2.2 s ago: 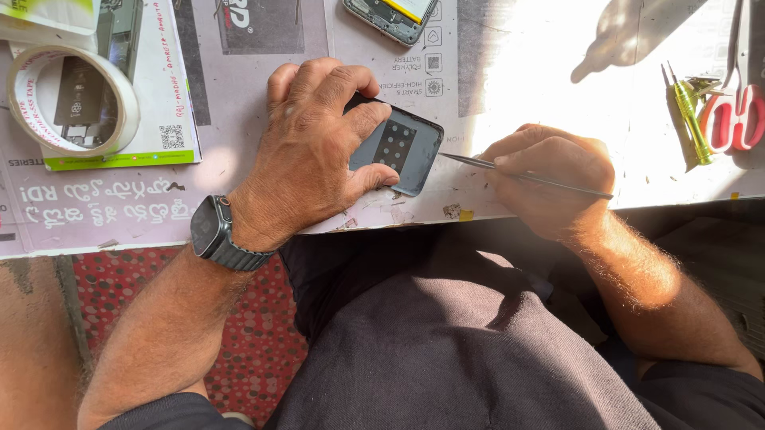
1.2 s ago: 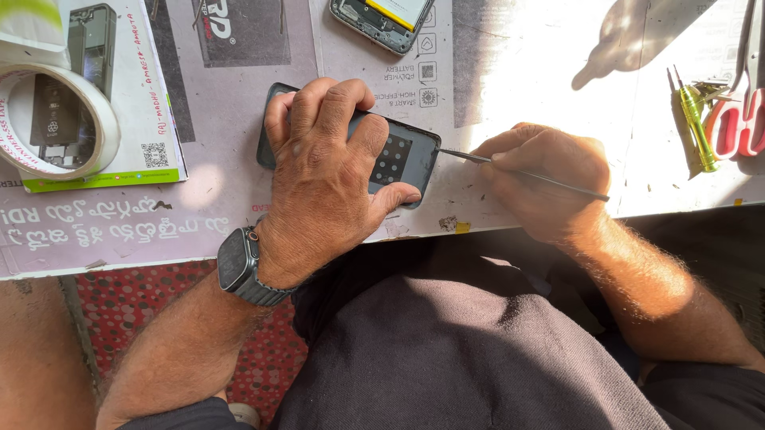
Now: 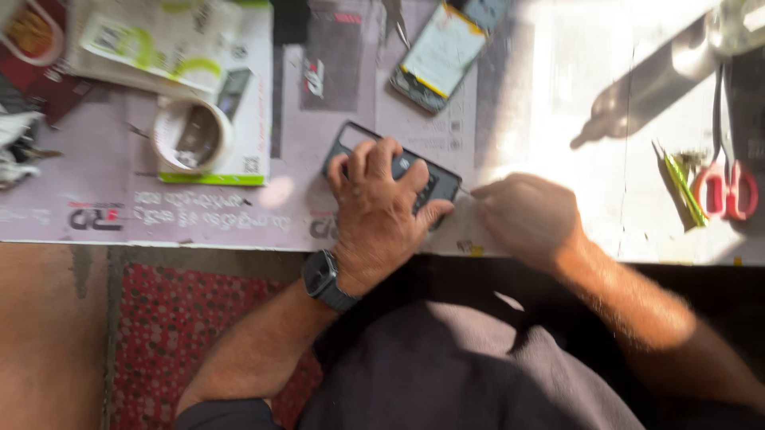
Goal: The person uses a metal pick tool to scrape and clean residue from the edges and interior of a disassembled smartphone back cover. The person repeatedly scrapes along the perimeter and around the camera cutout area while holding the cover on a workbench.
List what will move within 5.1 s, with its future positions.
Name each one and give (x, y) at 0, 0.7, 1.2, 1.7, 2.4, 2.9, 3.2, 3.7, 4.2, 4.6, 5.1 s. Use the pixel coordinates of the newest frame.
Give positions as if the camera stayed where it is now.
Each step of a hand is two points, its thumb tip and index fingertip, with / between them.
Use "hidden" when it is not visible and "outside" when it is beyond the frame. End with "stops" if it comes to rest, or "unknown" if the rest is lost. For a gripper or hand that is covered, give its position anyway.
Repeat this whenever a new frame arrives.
dark grey phone back cover: (392, 174) (355, 133) (356, 131) stops
thin metal tweezers (pick tool): (514, 208) (524, 174) (526, 173) (527, 168) (525, 168) (527, 183) (523, 178) (531, 164) (527, 175) (528, 173) (529, 162)
left hand: (450, 211)/(421, 178) (434, 178)/(396, 132) (436, 177)/(396, 132) (437, 178)/(395, 129) (437, 175)/(396, 127) (439, 177)/(397, 128) (438, 177)/(397, 130) (439, 175)/(396, 123) stops
right hand: (487, 204)/(482, 199) (474, 157)/(497, 157) (470, 156)/(495, 155) (474, 159)/(499, 157) (475, 154)/(497, 151) (471, 163)/(496, 163) (474, 157)/(492, 161) (480, 143)/(504, 144) (478, 157)/(502, 155) (476, 150)/(503, 153) (480, 141)/(506, 143)

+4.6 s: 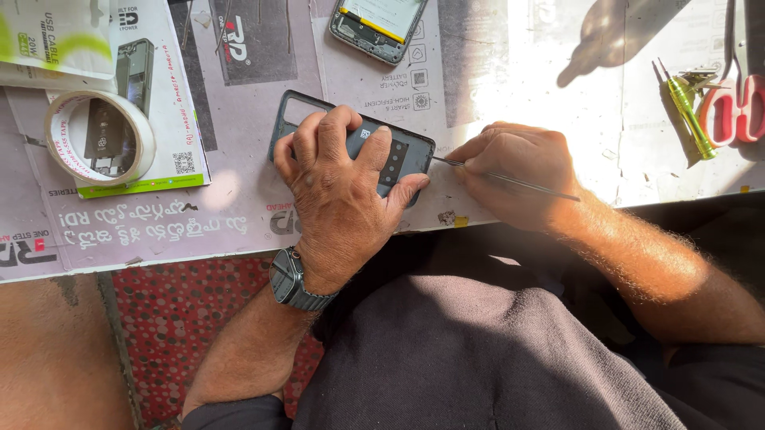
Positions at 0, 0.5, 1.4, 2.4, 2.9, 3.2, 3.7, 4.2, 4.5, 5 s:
thin metal tweezers (pick tool): (506, 179) (506, 169) (458, 158) (591, 75) (504, 173) (501, 166) (508, 171) (512, 169) (505, 185) (517, 187)
left hand: (427, 185)/(384, 140) (427, 185)/(384, 141) (418, 180)/(380, 144) (424, 185)/(383, 146) (419, 184)/(384, 141) (419, 178)/(386, 133) (417, 180)/(382, 141) (421, 182)/(384, 141) (422, 180)/(387, 138) (414, 175)/(383, 138)
right hand: (457, 162)/(480, 162) (460, 154)/(482, 153) (446, 166)/(422, 151) (546, 54)/(553, 74) (464, 182)/(468, 169) (469, 168)/(468, 157) (473, 171)/(483, 160) (471, 157)/(486, 151) (463, 175)/(476, 170) (476, 174)/(490, 168)

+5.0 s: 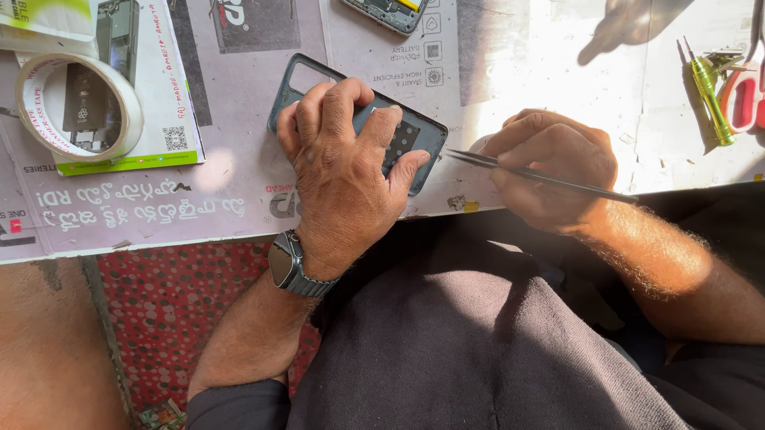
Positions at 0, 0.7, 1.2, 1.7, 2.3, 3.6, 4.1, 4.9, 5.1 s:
thin metal tweezers (pick tool): (540, 176) (550, 175) (558, 174) (519, 160) (524, 153) (502, 155) (485, 171) (480, 207) (477, 214)
left hand: (428, 161)/(398, 120) (420, 154)/(391, 117) (425, 155)/(393, 131) (423, 157)/(393, 125) (422, 155)/(394, 121) (393, 159)/(356, 103) (371, 147)/(341, 90) (395, 179)/(355, 105) (396, 181)/(357, 103)
right hand: (496, 161)/(512, 155) (460, 179)/(442, 118) (477, 175)/(477, 159) (459, 162)/(487, 155) (467, 145)/(488, 144) (443, 168)/(458, 156) (431, 177)/(450, 172) (427, 204)/(444, 202) (426, 205)/(442, 201)

